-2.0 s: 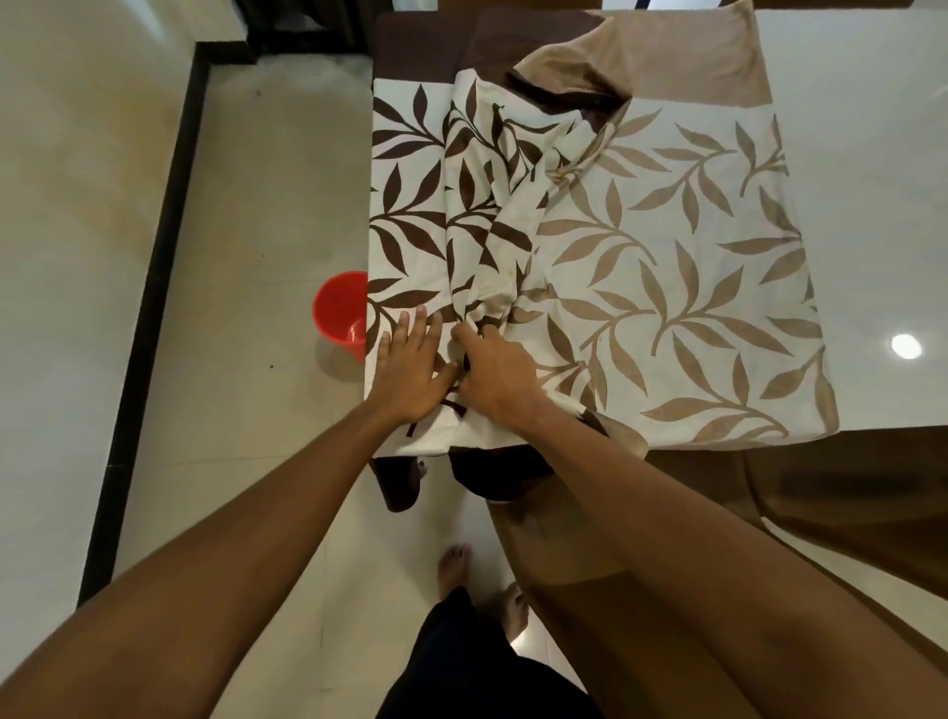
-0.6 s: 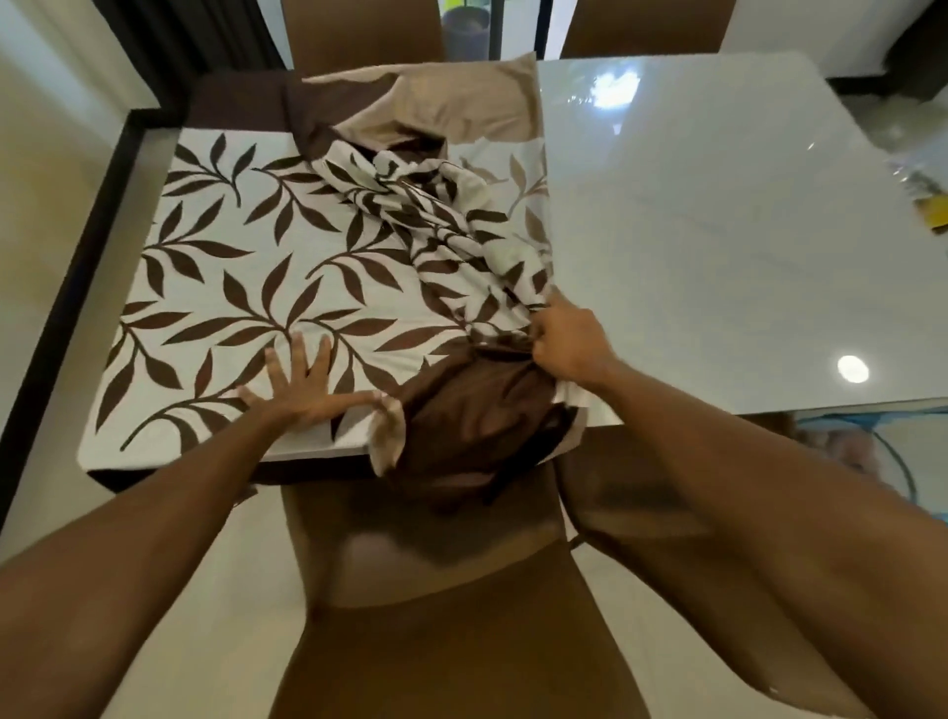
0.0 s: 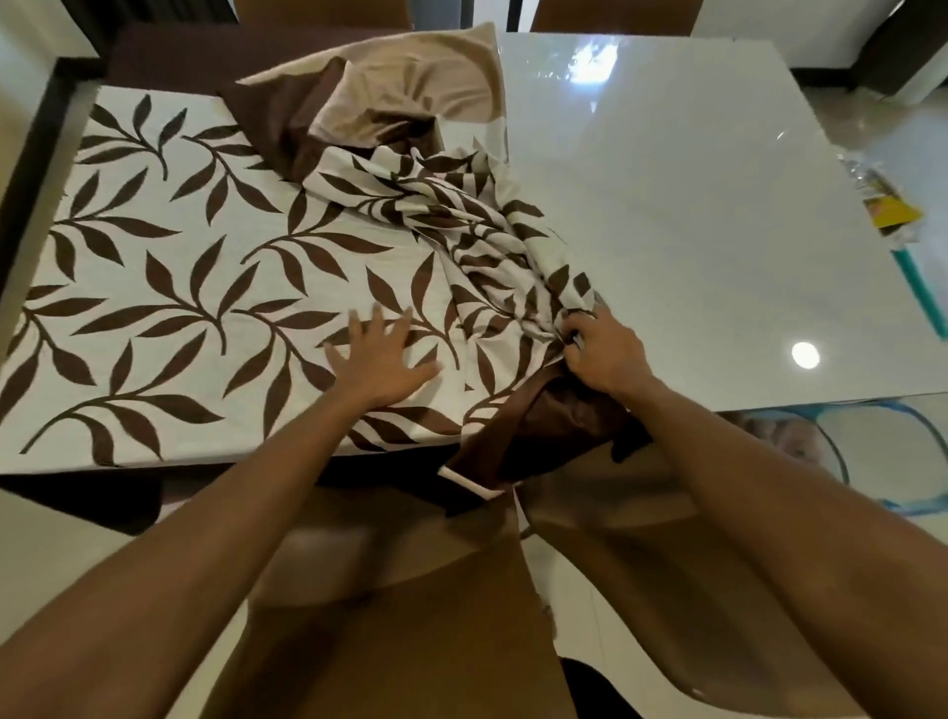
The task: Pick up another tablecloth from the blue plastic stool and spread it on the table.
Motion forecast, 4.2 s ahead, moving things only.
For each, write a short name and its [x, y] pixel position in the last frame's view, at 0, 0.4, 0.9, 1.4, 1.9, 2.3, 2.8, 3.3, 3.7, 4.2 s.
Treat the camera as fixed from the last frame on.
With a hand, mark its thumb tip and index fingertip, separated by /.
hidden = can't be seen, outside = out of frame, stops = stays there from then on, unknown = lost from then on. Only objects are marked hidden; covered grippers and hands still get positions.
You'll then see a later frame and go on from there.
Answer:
brown and white leaf-patterned tablecloth: [318, 267] [411, 271] [533, 286] [577, 281] [526, 277] [594, 259] [610, 255] [576, 263] [596, 236] [662, 175]
left hand: [445, 363]/[411, 305] [480, 360]/[410, 308] [597, 346]/[568, 318] [704, 317]/[676, 293] [657, 310]/[627, 262] [653, 308]/[621, 260] [659, 292]/[628, 259] [691, 265]/[661, 238] [717, 184]/[688, 161] [766, 132]/[729, 112]
right hand: [565, 348]/[563, 337] [740, 353]/[731, 346] [875, 337]/[860, 327] [790, 294]/[791, 260] [819, 247]/[807, 243] [713, 203]/[702, 180] [826, 165]/[810, 145] [823, 153]/[818, 156] [754, 133]/[744, 122] [752, 88]/[744, 72]

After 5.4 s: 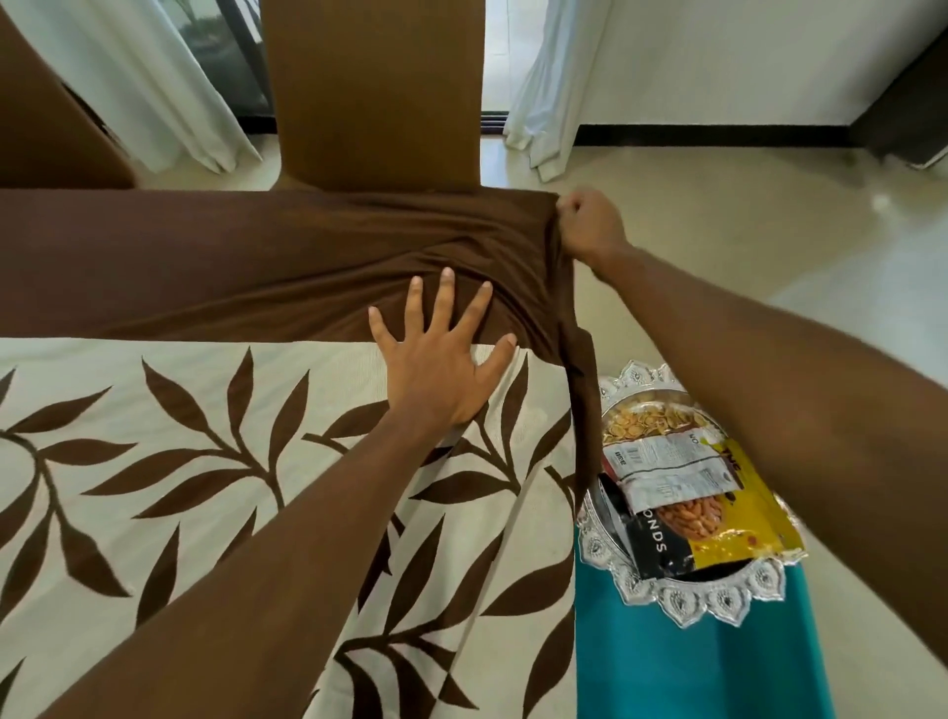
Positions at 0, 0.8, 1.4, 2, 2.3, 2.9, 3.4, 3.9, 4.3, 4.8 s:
brown and white leaf-patterned tablecloth: [281, 430] [266, 448] [224, 519] [234, 489] [198, 497] [231, 488] [223, 499] [181, 504] [211, 522] [246, 478]
left hand: [510, 334]/[485, 279] [541, 404]/[522, 345] outside/[491, 695] outside outside outside outside outside [386, 573]/[361, 504] [436, 377]/[406, 331]
right hand: [564, 205]/[556, 217] [552, 242]/[548, 267] [568, 633]/[552, 631] outside outside outside outside [417, 708]/[433, 618] [464, 440]/[474, 407] [457, 249]/[481, 219]

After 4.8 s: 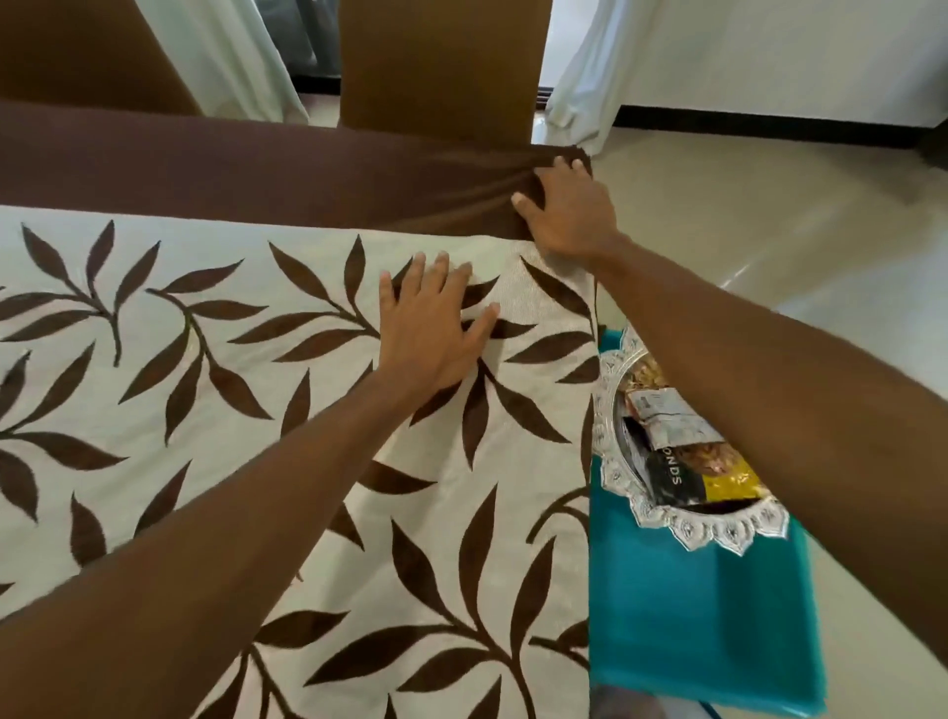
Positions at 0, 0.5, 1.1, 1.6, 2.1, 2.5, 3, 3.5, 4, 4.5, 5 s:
brown and white leaf-patterned tablecloth: [289, 408] [313, 383] [388, 366] [188, 348] stops
left hand: [494, 300]/[467, 261] [511, 250]/[490, 204] [521, 165]/[496, 132] [525, 318]/[503, 267] [527, 591]/[507, 506] outside outside outside outside outside outside
right hand: [516, 193]/[538, 169] [515, 158]/[536, 142] [538, 145]/[543, 145] [508, 209]/[518, 188] [509, 400]/[526, 354] outside/[514, 685] outside outside/[238, 662] outside outside outside

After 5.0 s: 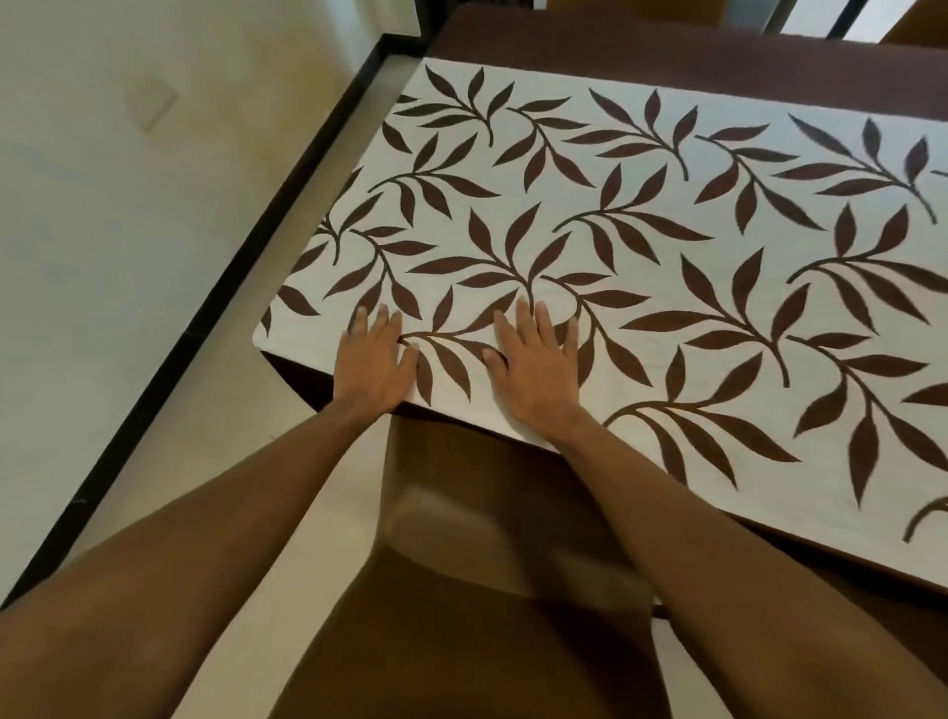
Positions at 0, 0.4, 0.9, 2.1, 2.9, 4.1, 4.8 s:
left hand: [414, 340]/[395, 309] [315, 335]/[316, 297] [234, 264]/[250, 246] [481, 49]/[497, 36] [478, 59]/[501, 51] [401, 328]/[425, 293] [656, 450]/[668, 388]
right hand: [490, 348]/[503, 311] [323, 359]/[342, 333] [264, 289]/[280, 257] [484, 57]/[514, 57] [455, 107]/[492, 110] [433, 342]/[471, 320] [654, 481]/[698, 457]

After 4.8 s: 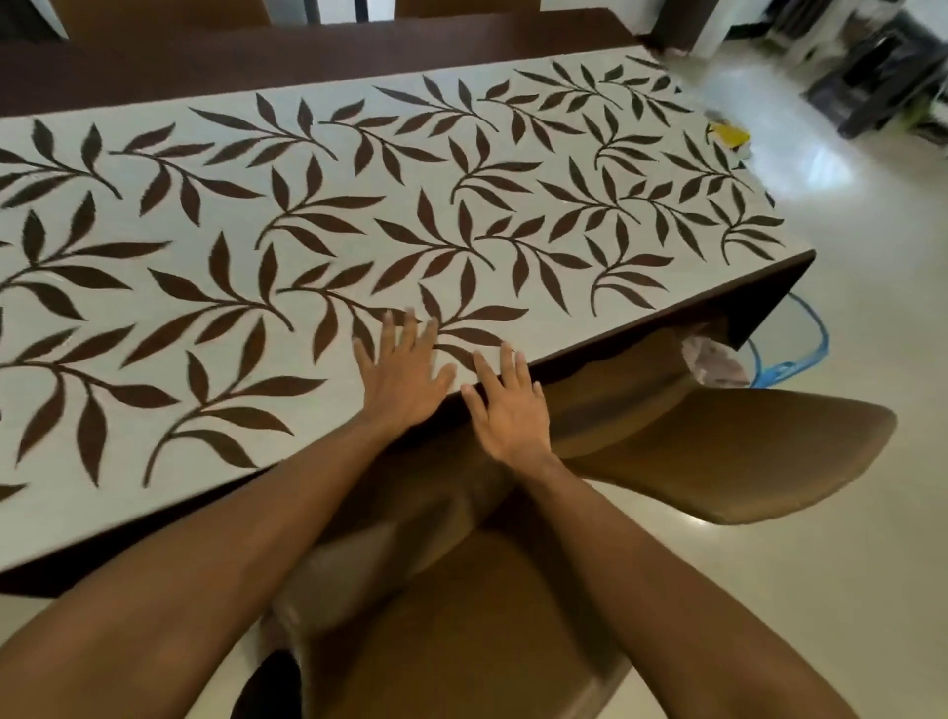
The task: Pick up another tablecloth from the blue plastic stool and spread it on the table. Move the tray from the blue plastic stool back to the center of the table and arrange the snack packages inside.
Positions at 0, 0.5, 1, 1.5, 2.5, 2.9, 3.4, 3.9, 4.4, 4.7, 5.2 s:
ornate silver tray: [718, 130] [718, 130] [718, 130] [718, 130] [718, 130] [710, 125] [707, 131] [798, 61] [865, 9] [820, 29] [626, 151]
yellow and black almond pouch: [729, 135] [729, 135] [729, 135] [729, 135] [729, 135] [729, 135] [725, 131] [825, 60] [916, 0] [885, 9] [682, 139]
white snack packet: hidden hidden [697, 127] [697, 127] [697, 127] [697, 127] [704, 121] [800, 49] outside [837, 5] [631, 137]
clear packet of golden snacks: hidden hidden hidden [683, 116] [683, 116] [683, 116] [689, 111] [781, 37] outside [798, 4] [585, 134]
left hand: [453, 362]/[430, 316] [482, 368]/[460, 345] [635, 292]/[621, 275] [733, 249]/[706, 228] [766, 150]/[757, 140] [698, 101]/[671, 99] [666, 116]/[647, 121] [751, 51]/[747, 45] [825, 3]/outside [788, 43]/[793, 35] [562, 207]/[573, 187]
right hand: [466, 383]/[478, 349] [555, 356]/[548, 320] [730, 275]/[724, 260] [783, 240]/[774, 221] [775, 176]/[766, 177] [751, 134]/[752, 141] [754, 139]/[750, 136] [848, 78]/[849, 68] [921, 1]/outside [881, 1]/outside [693, 119]/[695, 120]

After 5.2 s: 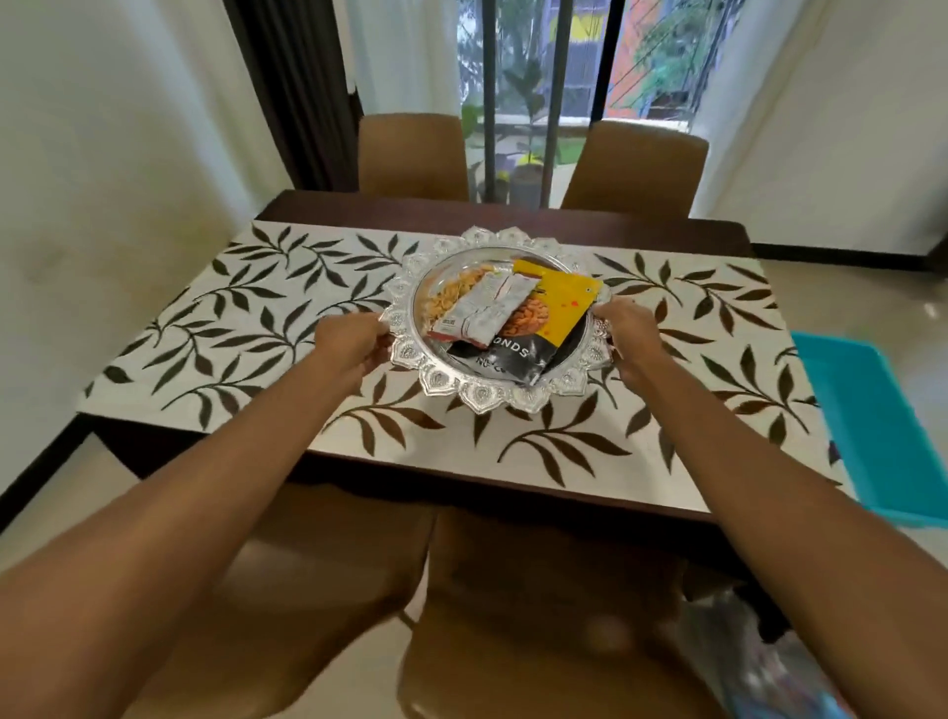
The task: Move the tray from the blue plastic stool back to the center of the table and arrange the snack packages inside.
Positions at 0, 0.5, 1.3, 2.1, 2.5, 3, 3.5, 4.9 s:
ornate silver tray: [498, 319] [457, 290] [453, 250] [450, 249] [444, 241] stops
yellow and black almond pouch: [530, 322] [491, 288] [481, 249] [477, 251] [477, 251] [486, 241] [484, 229] [371, 172]
white snack packet: [484, 307] [447, 278] [446, 239] [441, 237] [435, 231] [448, 229] [466, 220] [371, 227]
clear packet of golden snacks: [452, 295] [418, 267] [425, 229] [421, 230] [420, 228] [420, 228] [420, 228] [408, 241]
left hand: [387, 335]/[392, 323] [358, 300]/[361, 289] [378, 255]/[384, 247] [392, 273]/[393, 263] [387, 268]/[382, 281] [485, 273]/[461, 239] [456, 259]/[455, 239] [366, 203]/[369, 179]
right hand: [590, 314]/[589, 315] [550, 283]/[547, 281] [527, 251]/[523, 250] [522, 269]/[519, 274] [521, 269]/[523, 269] [500, 269]/[498, 272] [500, 271]/[501, 281] [419, 228]/[424, 224]

